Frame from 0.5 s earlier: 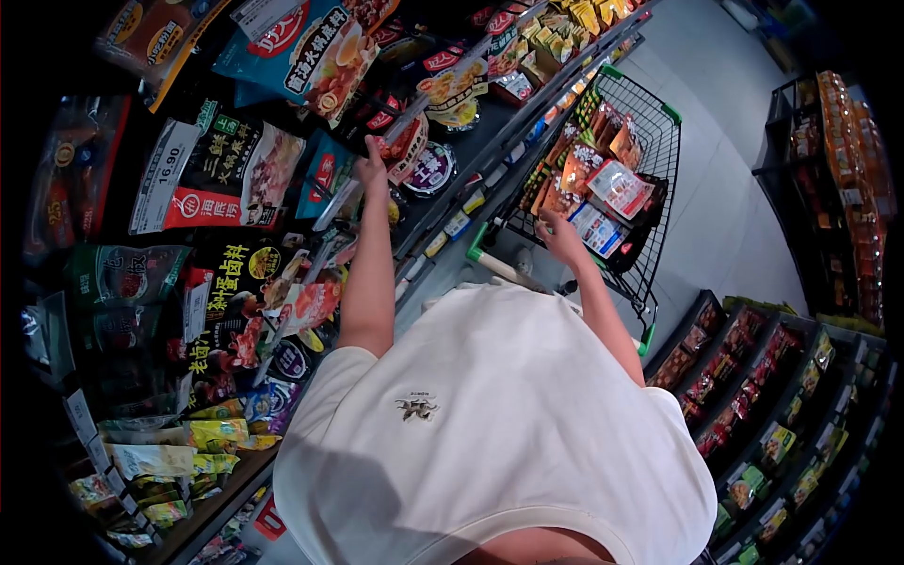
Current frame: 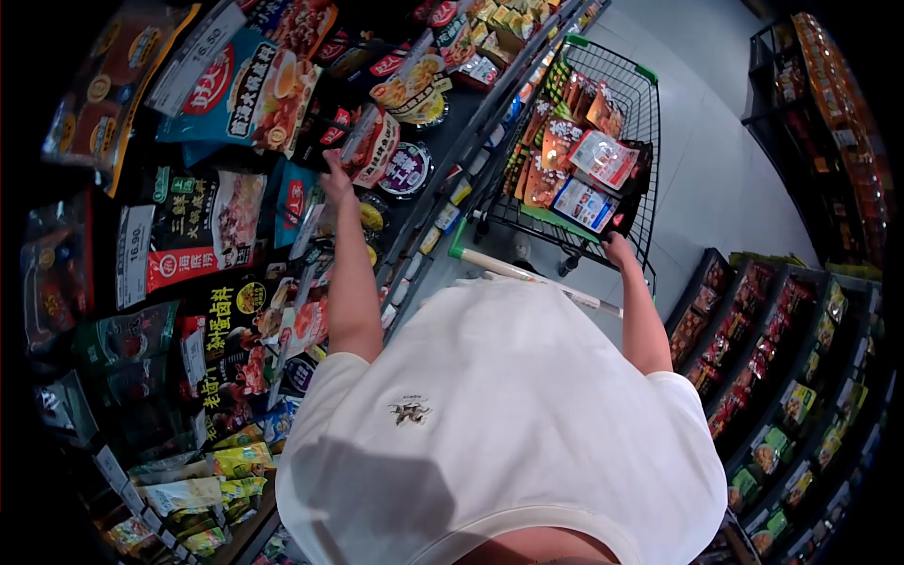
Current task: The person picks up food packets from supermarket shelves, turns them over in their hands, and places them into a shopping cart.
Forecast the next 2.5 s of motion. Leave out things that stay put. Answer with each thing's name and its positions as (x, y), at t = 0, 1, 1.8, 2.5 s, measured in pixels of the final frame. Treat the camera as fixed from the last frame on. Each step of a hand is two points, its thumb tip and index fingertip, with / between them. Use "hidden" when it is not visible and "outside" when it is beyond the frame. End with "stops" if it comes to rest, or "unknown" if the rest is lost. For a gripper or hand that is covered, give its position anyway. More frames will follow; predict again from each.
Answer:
red and white food packet: (603, 158) (603, 158) (605, 149) (622, 122)
left hand: (325, 151)/(334, 165) (463, 202)/(459, 197) (483, 193)/(477, 187) (491, 159)/(485, 156)
right hand: (602, 243)/(607, 237) (621, 225)/(625, 229) (620, 172)/(618, 178) (619, 110)/(619, 125)

